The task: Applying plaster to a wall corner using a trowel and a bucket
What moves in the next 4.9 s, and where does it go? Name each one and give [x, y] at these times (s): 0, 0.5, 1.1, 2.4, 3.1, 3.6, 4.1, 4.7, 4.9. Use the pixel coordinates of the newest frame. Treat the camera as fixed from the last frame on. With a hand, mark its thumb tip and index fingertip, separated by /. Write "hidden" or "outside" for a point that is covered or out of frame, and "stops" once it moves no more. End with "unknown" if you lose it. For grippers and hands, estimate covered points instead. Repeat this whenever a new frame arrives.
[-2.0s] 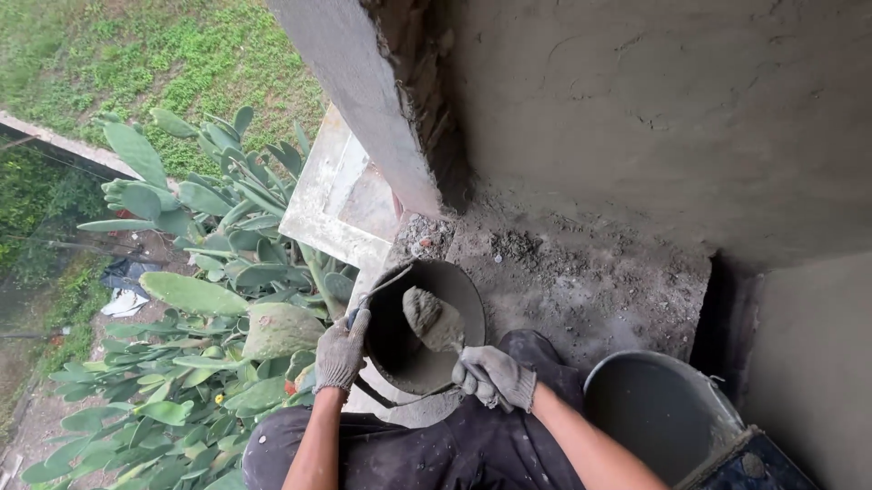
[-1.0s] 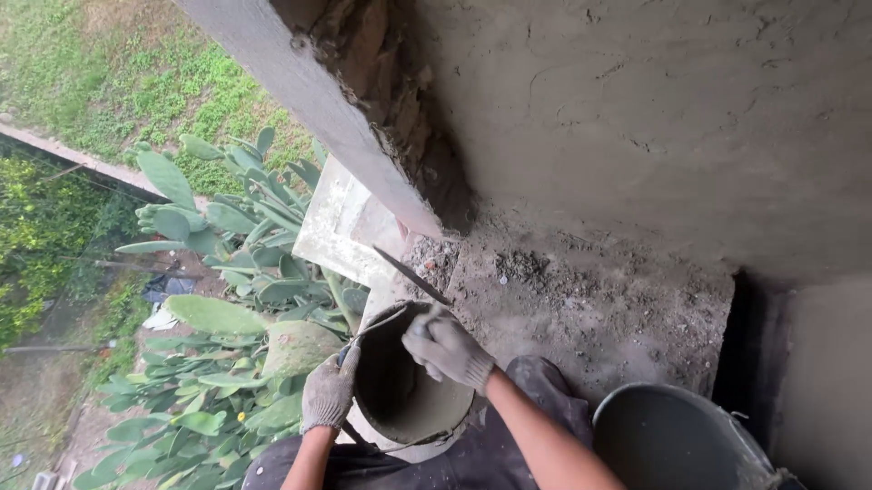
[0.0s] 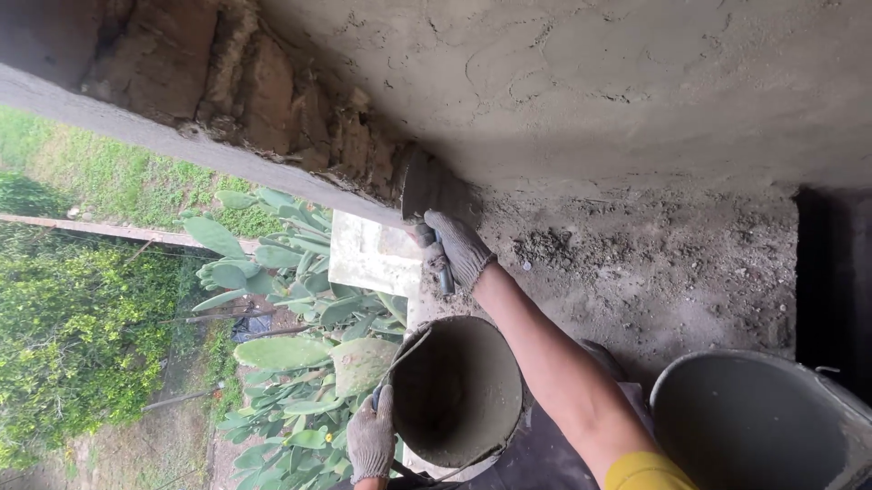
pointed steel trowel: [416, 201] [371, 215] [362, 236] [377, 239] [420, 239] [363, 261] [426, 245] [382, 194] [364, 216]
left hand: [388, 389]/[389, 399] [389, 390]/[392, 401] [392, 393]/[392, 416] [387, 392]/[390, 419] [390, 392]/[389, 419] [390, 391]/[391, 421] [390, 389]/[394, 408] [396, 393]/[397, 415] [396, 391]/[398, 417]
right hand: [424, 213]/[420, 229] [389, 239]/[381, 259] [358, 269]/[355, 293] [395, 267]/[382, 281] [431, 260]/[426, 276] [389, 293]/[401, 310] [443, 274]/[437, 292] [399, 213]/[400, 236] [392, 249]/[394, 269]

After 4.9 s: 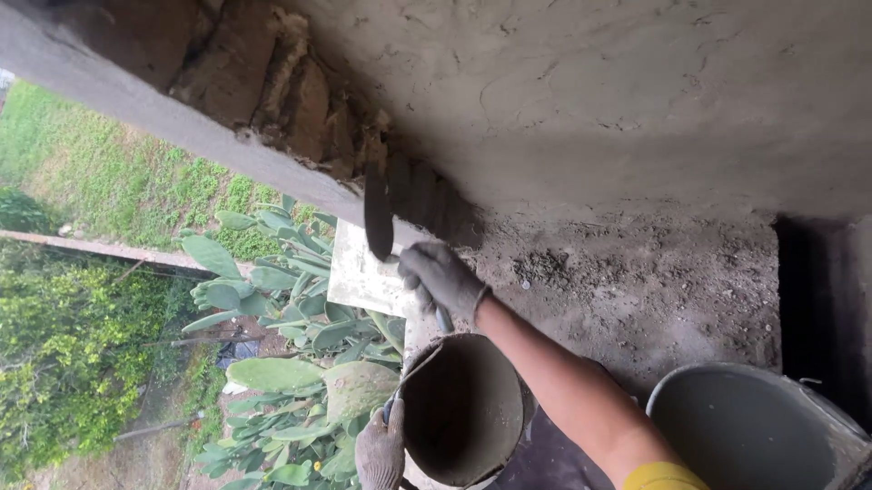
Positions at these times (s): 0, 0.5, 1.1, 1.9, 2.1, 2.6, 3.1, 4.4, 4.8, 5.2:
pointed steel trowel: [379, 225] [406, 202] [454, 236] [450, 227] [419, 207] [468, 366] [481, 368] [526, 279] [472, 187] [464, 351]
small black plaster bucket: [461, 408] [461, 407] [456, 401] [456, 395] [457, 397] [439, 401] [425, 427] [439, 407] stops
left hand: [398, 400]/[399, 428] [399, 406]/[402, 434] [392, 400]/[393, 429] [395, 402]/[396, 429] [396, 406]/[396, 433] [382, 386]/[384, 393] [381, 406]/[379, 419] [370, 398]/[372, 419] [380, 403]/[381, 422] [378, 400]/[382, 421]
right hand: [404, 256]/[404, 275] [434, 225]/[440, 246] [466, 262]/[469, 277] [458, 248]/[457, 262] [425, 230]/[426, 237] [494, 393]/[484, 402] [480, 397]/[504, 392] [512, 370]/[484, 350] [405, 215]/[403, 246] [483, 382]/[499, 386]

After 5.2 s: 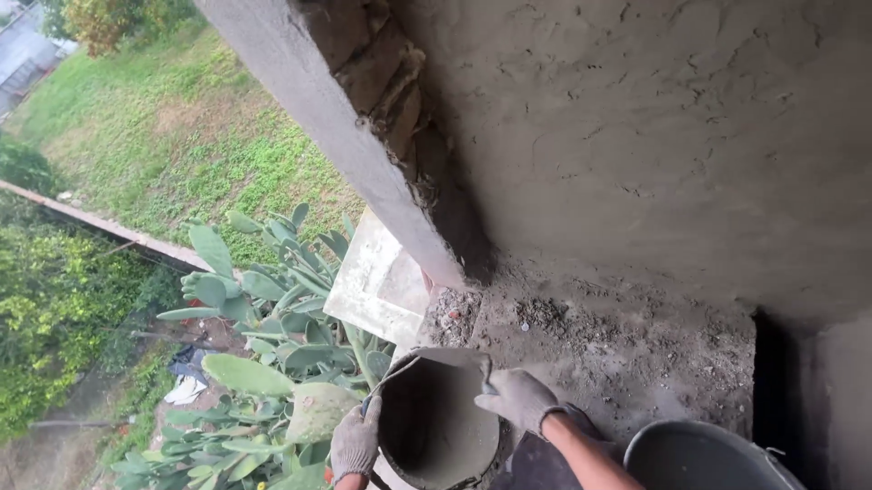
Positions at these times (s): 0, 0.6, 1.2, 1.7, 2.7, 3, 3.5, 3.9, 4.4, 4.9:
pointed steel trowel: [470, 365] [444, 194] [404, 206] [419, 208] [377, 251] [434, 236] [439, 243] [410, 215] [418, 252] [350, 220]
right hand: [482, 397]/[496, 403] [463, 209]/[465, 231] [422, 234]/[406, 246] [409, 233]/[394, 247] [368, 284]/[364, 302] [410, 258]/[403, 269] [444, 270]/[437, 281] [416, 242]/[413, 253] [420, 285]/[410, 295] [326, 247]/[313, 267]

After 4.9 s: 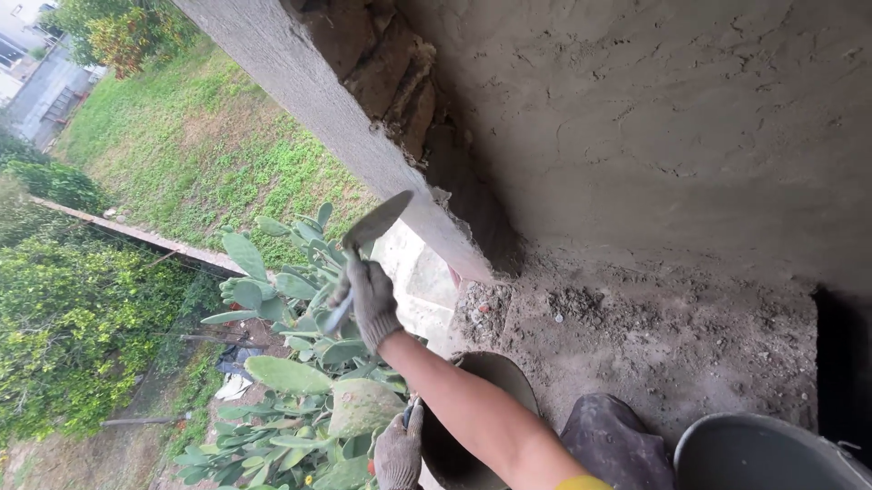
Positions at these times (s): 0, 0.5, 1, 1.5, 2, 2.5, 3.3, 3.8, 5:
pointed steel trowel: [373, 225] [452, 223] [498, 281] [478, 253] [498, 282] [489, 261] [464, 283] [429, 260] [345, 206]
left hand: [419, 408]/[416, 426] [429, 401]/[425, 404] [424, 405]/[421, 419] [427, 408]/[422, 428] [426, 408]/[423, 433] [426, 412]/[421, 433] [426, 409]/[421, 431] [428, 410]/[425, 427] [428, 404]/[425, 421]
right hand: [352, 254]/[340, 275] [466, 250]/[468, 267] [502, 305]/[502, 318] [488, 280]/[485, 293] [502, 304]/[505, 313] [493, 283]/[492, 301] [463, 314]/[459, 323] [415, 268]/[409, 267] [318, 226]/[307, 248]

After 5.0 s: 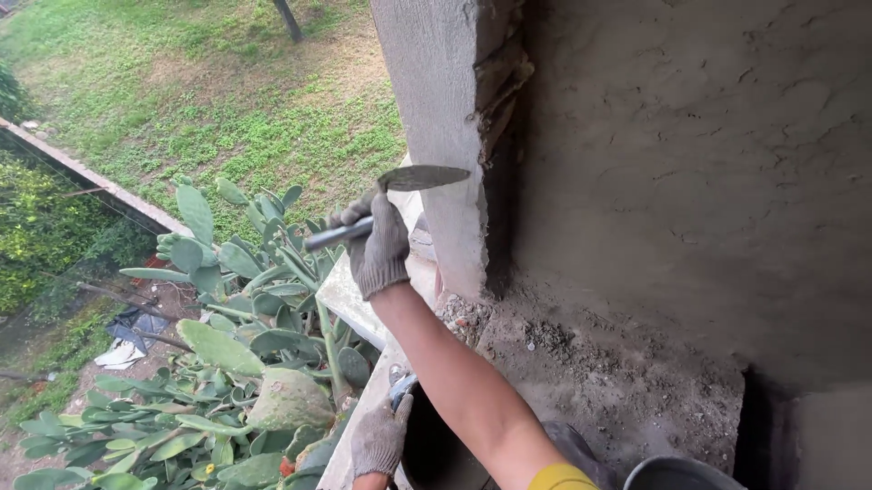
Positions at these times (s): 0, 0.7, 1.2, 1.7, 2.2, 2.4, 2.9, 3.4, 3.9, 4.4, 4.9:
pointed steel trowel: [413, 178] [441, 207] [441, 241] [429, 253] [496, 209] [499, 212] [505, 204] [503, 213] [500, 244] [461, 193] [465, 215]
small black plaster bucket: [450, 438] [445, 434] [447, 426] [452, 427] [453, 424] [451, 425] [451, 426] [453, 421] [453, 420] [456, 424] [458, 431]
right hand: [380, 189]/[365, 206] [407, 210]/[390, 223] [410, 263]/[405, 275] [417, 295]/[413, 308] [512, 228]/[516, 246] [508, 238]/[507, 258] [515, 226]/[509, 250] [509, 236]/[504, 260] [495, 263]/[490, 279] [467, 239]/[464, 256] [432, 234]/[418, 246]

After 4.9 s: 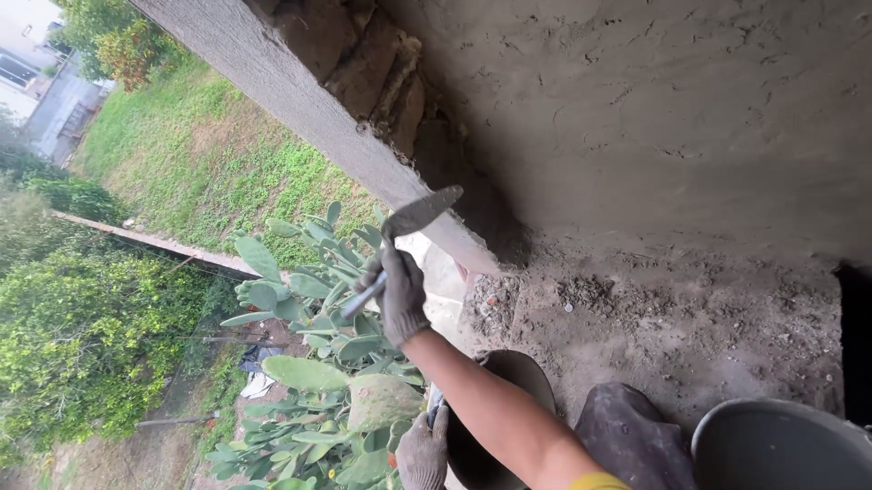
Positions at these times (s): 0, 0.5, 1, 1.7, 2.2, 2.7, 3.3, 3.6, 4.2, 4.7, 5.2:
pointed steel trowel: [414, 216] [426, 230] [438, 215] [469, 259] [426, 233] [428, 219] [457, 223] [494, 255] [437, 218] [441, 225] [482, 278]
small black plaster bucket: [496, 419] [493, 418] [492, 420] [480, 423] [477, 426] [484, 422] [498, 419] [491, 420] [505, 429] [506, 431] [497, 426]
left hand: [444, 408]/[437, 430] [441, 409]/[436, 427] [442, 408]/[436, 429] [433, 399]/[429, 406] [432, 401]/[430, 407] [433, 404]/[429, 421] [439, 410]/[433, 434] [432, 440]/[439, 405] [450, 433]/[439, 449] [453, 429]/[444, 454] [448, 422]/[439, 445]
right hand: [387, 247]/[374, 265] [388, 249]/[384, 254] [408, 240]/[401, 245] [475, 281]/[466, 285] [430, 276]/[422, 276] [436, 251]/[427, 254] [468, 254]/[471, 271] [485, 283]/[486, 303] [402, 242]/[399, 251] [416, 246]/[408, 257] [468, 293]/[458, 297]

